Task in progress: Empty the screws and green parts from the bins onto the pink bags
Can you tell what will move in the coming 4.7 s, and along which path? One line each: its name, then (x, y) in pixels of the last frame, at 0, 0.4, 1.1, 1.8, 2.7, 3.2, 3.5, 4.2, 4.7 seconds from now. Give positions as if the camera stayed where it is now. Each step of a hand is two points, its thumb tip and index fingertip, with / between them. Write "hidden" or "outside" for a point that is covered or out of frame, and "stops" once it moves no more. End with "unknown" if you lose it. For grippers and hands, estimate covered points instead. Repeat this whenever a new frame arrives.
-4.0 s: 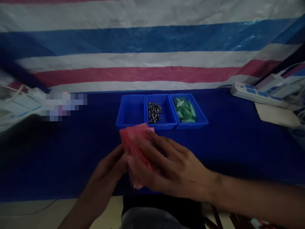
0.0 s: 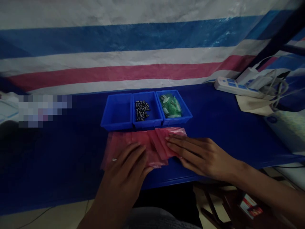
stack of pink plastic bags: (145, 148) (146, 148) (147, 148) (147, 147) (149, 148) (153, 147) (152, 147) (147, 147) (147, 147)
left hand: (150, 166)/(151, 154) (157, 166)/(156, 156) (151, 165)/(153, 155) (137, 171)/(142, 160) (127, 171)/(132, 155) (115, 171)/(113, 150) (108, 145)/(105, 137) (120, 166)/(125, 154) (132, 165)/(134, 149)
right hand: (178, 154)/(169, 147) (181, 158)/(169, 152) (182, 159)/(168, 151) (172, 156)/(158, 148) (152, 167)/(143, 153) (138, 166)/(126, 156) (129, 163)/(121, 152) (145, 172)/(141, 158) (183, 156)/(168, 146)

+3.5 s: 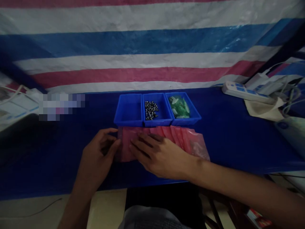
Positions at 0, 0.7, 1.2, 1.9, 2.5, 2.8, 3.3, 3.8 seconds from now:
stack of pink plastic bags: (161, 144) (158, 143) (157, 143) stops
left hand: (121, 139)/(117, 133) (132, 159)/(136, 149) (143, 159)/(144, 144) (139, 159)/(138, 144) (133, 160)/(137, 143) (130, 160)/(136, 144) (155, 155)/(158, 144) (162, 160)/(168, 143)
right hand: (139, 158)/(131, 147) (157, 165)/(152, 152) (191, 154)/(177, 144) (191, 153)/(179, 141) (181, 153)/(173, 137) (188, 153)/(177, 137) (187, 152)/(175, 138) (179, 156)/(166, 141)

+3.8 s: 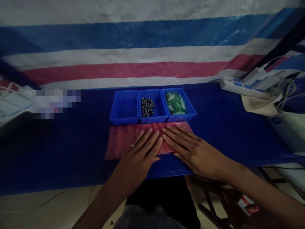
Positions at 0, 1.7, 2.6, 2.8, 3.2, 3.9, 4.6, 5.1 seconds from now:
pile of small screws: (148, 107) (144, 113) (145, 121) (146, 123) (147, 128) stops
left hand: (156, 156)/(162, 140) (143, 119)/(141, 121) (135, 120)/(141, 114) (136, 119)/(142, 114) (141, 119)/(143, 114) stops
right hand: (173, 152)/(161, 138) (135, 107)/(141, 113) (134, 139)/(142, 144) (140, 137)/(147, 142) (138, 106)/(144, 108) (150, 101)/(147, 105) (150, 113)/(154, 119) unknown

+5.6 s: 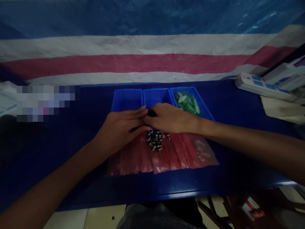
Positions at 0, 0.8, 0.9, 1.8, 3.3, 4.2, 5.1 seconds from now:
bunch of green parts packets: (187, 103) (187, 103) (187, 103) (187, 103) (187, 103) (186, 109) (141, 157)
left hand: (151, 127)/(151, 122) (152, 128)/(152, 120) (151, 127)/(151, 120) (149, 129)/(153, 116) (150, 130)/(151, 118) (148, 129)/(152, 125) (139, 160)/(118, 105)
right hand: (145, 119)/(154, 129) (150, 114)/(156, 122) (150, 119)/(158, 126) (136, 136)/(156, 129) (181, 125)/(176, 120) (183, 118)/(171, 99) (127, 159)/(125, 155)

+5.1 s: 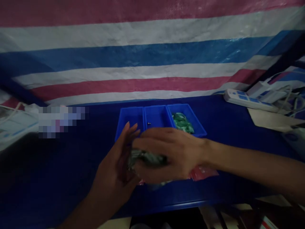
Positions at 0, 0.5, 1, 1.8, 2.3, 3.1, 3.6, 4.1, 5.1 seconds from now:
bunch of green parts packets: (149, 162) (146, 160) (154, 155) (169, 151) (165, 153) (170, 154) stops
bunch of green parts packets: (183, 123) (183, 123) (183, 123) (183, 123) (181, 123) (180, 122) (188, 107) (133, 152) (167, 153)
left hand: (147, 166)/(130, 123) (128, 176)/(136, 158) (128, 154)/(137, 146) (150, 147)/(155, 142) (176, 176)/(185, 166) (156, 119)/(157, 124) (156, 144)/(161, 144) (132, 161)/(130, 142) (135, 176)/(150, 156)
right hand: (139, 162)/(136, 161) (149, 165)/(133, 159) (181, 162)/(164, 156) (200, 148)/(189, 148) unknown

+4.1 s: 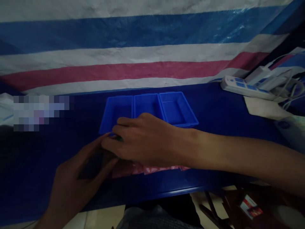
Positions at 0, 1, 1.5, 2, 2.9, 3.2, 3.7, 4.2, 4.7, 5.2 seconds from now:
bunch of green parts packets: (114, 145) (153, 145) (153, 146) (153, 146) (157, 147) (158, 146) (155, 146) stops
left hand: (113, 155)/(111, 135) (118, 169)/(131, 150) unknown
right hand: (107, 157)/(108, 142) (174, 171)/(165, 154) (185, 170)/(174, 163) outside (185, 176)/(176, 160) (193, 158)/(185, 155) (151, 114)/(152, 113) (127, 125)/(148, 135) (154, 101)/(171, 113) (173, 106)/(173, 122)

